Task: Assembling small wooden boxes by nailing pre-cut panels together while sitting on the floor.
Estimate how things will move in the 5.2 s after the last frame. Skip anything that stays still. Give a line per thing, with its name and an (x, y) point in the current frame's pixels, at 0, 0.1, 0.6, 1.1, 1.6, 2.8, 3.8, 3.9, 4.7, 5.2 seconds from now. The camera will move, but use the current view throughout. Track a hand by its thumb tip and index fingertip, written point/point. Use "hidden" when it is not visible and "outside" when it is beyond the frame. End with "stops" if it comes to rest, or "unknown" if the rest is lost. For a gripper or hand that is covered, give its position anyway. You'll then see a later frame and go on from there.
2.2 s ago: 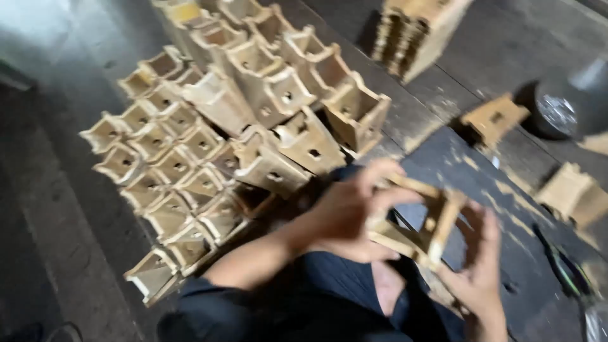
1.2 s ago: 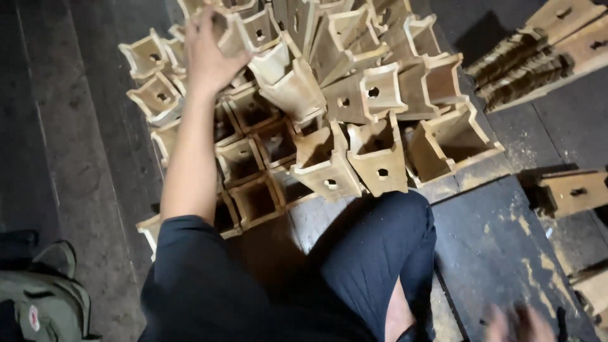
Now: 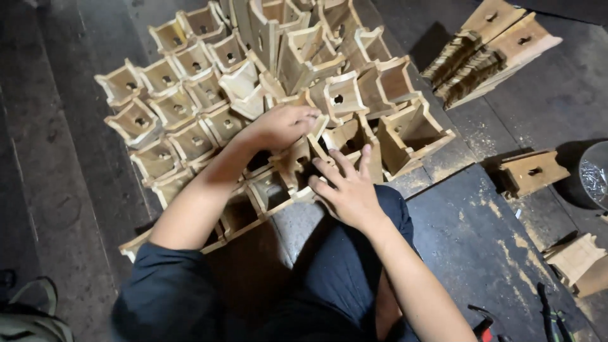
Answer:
assembled wooden box: (299, 109) (298, 110) (289, 117) (290, 120) (290, 120) (278, 119) (287, 107) stops
assembled wooden box: (351, 143) (351, 143) (351, 143) (351, 143) (351, 143) (335, 137) (345, 138) (344, 133) (341, 116) (351, 121)
left hand: (310, 123)/(320, 116) (307, 132)/(319, 118) (284, 136)/(298, 119) (277, 98)/(286, 90) (241, 97)/(252, 80) (284, 117)/(274, 79) (297, 76)/(316, 59) (298, 73)/(321, 53) (324, 70)/(320, 66) (290, 208)/(277, 128)
right hand: (309, 194)/(311, 178) (306, 193)/(309, 175) (311, 192)/(307, 168) (312, 193)/(308, 167) (312, 195)/(305, 171) (333, 167)/(325, 153) (334, 169)/(332, 157) (334, 166)/(331, 154) (334, 165)/(335, 132) (364, 251)/(377, 233)

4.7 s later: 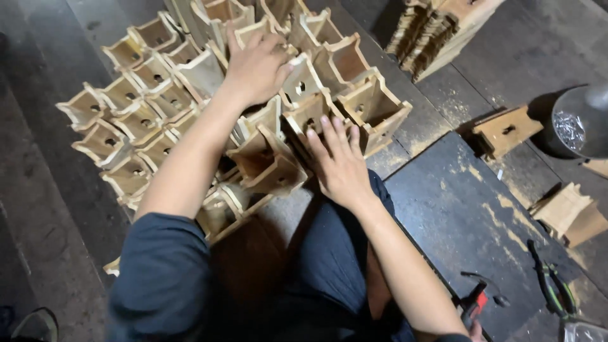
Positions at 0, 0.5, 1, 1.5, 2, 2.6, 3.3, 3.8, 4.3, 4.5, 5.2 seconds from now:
wooden panel with keyhole: (508, 129) (508, 129) (508, 129) (504, 146) (484, 161) (453, 183) (446, 182) (442, 184) (445, 176) (446, 171) (442, 197)
wooden panel with keyhole: hidden hidden hidden hidden (437, 171) (415, 192) (408, 178) stops
plain grooved wooden panel: (563, 209) (563, 209) (563, 209) (563, 209) (553, 220) (566, 244) (508, 237) (486, 226) (532, 258) (472, 277) (489, 315)
plain grooved wooden panel: hidden hidden hidden hidden (553, 224) (558, 240) (504, 234) (480, 224) (491, 233) stops
left hand: (290, 64)/(286, 59) (279, 224)/(250, 147) (471, 194)/(473, 173) (478, 172)/(478, 140) (459, 193)/(457, 166) (427, 208)/(434, 188) (525, 221)/(508, 220) (446, 218)/(434, 182) (435, 196)/(429, 177) (439, 182)/(432, 180) (424, 228)/(423, 206)
right hand: (318, 161)/(312, 129) (361, 241)/(371, 222) outside (547, 293)/(568, 291) (510, 229)/(553, 234) (521, 255)/(565, 247) (478, 253)/(526, 247) (462, 247)/(504, 231) (531, 281)/(540, 259) (467, 288)/(466, 271) (493, 313)/(500, 307)

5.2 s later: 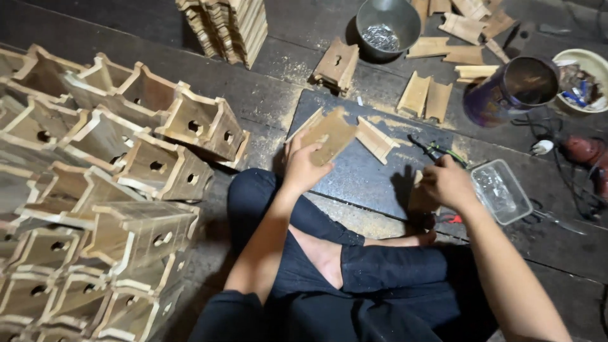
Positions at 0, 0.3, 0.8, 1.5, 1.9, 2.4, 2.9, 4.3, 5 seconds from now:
wooden panel with keyhole: (328, 136) (358, 142) (378, 153) (380, 155) (373, 156) (371, 154) (372, 155) (382, 150) (382, 149)
plain grooved wooden panel: (420, 192) (386, 181) (374, 176) (373, 174) (366, 173) (365, 171) (368, 174) hidden hidden
left hand: (335, 167)/(324, 149) (349, 171)/(347, 149) (365, 174)/(369, 155) (364, 170)/(372, 149) (342, 170)/(340, 158) (342, 169)/(336, 158) (341, 171)/(336, 161) (370, 166)/(373, 162) (373, 168)/(374, 161)
right hand: (425, 186)/(427, 177) (399, 186)/(404, 170) (374, 185)/(380, 178) (384, 181)/(387, 177) (389, 182)/(387, 177) (392, 182)/(386, 178) (393, 181)/(392, 177) (491, 183)/(497, 188) (478, 188)/(479, 184)

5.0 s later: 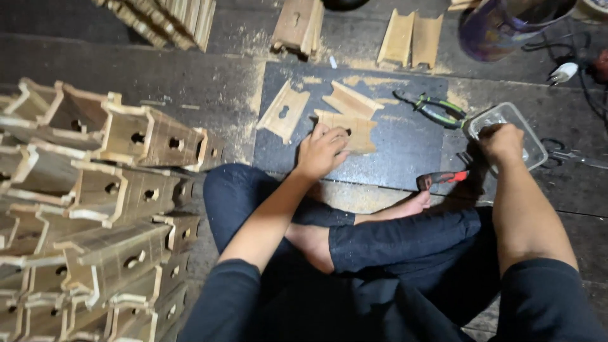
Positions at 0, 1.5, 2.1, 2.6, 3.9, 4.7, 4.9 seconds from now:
red-handled claw hammer: (451, 177) (451, 177) (451, 177) (451, 177) (451, 177) (463, 182) (458, 181)
right hand: (484, 142)/(485, 136) (366, 151)/(367, 148) (365, 144)/(367, 145) (366, 149)/(359, 138) (375, 154)/(375, 149) (430, 158)/(467, 159) (438, 186)/(472, 171)

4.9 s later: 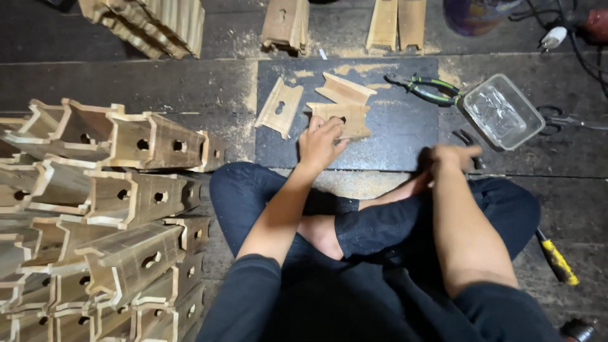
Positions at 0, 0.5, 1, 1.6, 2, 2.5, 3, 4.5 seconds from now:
red-handled claw hammer: (458, 157) (394, 136) (382, 141) (398, 131) (382, 142) (381, 138) (377, 136) (392, 127)
left hand: (346, 141)/(339, 138) (347, 141)/(338, 137) (346, 138)/(337, 135) (347, 138)/(337, 137) (349, 138)/(340, 136) (347, 136)/(340, 135) (345, 139)/(337, 134) (331, 129)/(332, 118)
right hand: (438, 164)/(471, 146) (392, 144)/(395, 131) (381, 156)/(382, 144) (400, 143)/(399, 129) (381, 149)/(382, 138) (384, 150)/(383, 141) (383, 145)/(377, 134) (394, 139)/(398, 132)

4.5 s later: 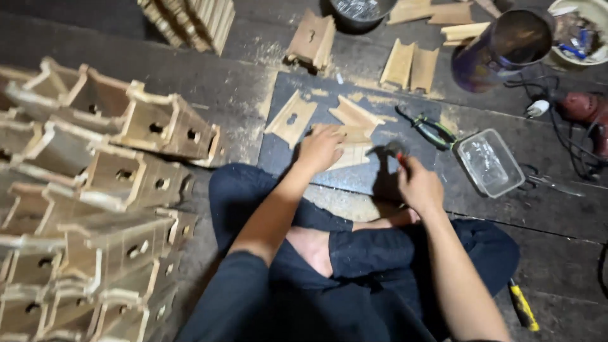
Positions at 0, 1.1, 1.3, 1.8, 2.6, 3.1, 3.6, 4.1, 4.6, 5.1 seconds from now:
wooden panel with keyhole: (346, 139) (357, 137) (359, 140) (356, 133) (356, 134) (358, 135) stops
red-handled claw hammer: (400, 159) (400, 172) (400, 172) (400, 172) (400, 172) (403, 170) (411, 152) (375, 162) (382, 160) (383, 164)
left hand: (341, 151)/(344, 141) (337, 161)/(332, 151) (337, 162)/(332, 155) (340, 160)/(332, 155) (345, 162)/(335, 155) (344, 162)/(336, 157) stops
right hand: (399, 170)/(403, 165) (490, 156)/(493, 159) (498, 142)/(500, 142) (347, 151)/(347, 149) (348, 152)/(347, 153) (397, 185)/(418, 168) (416, 166)/(422, 148) (375, 174)/(375, 166) (391, 170)/(384, 168) (393, 177)/(390, 163)

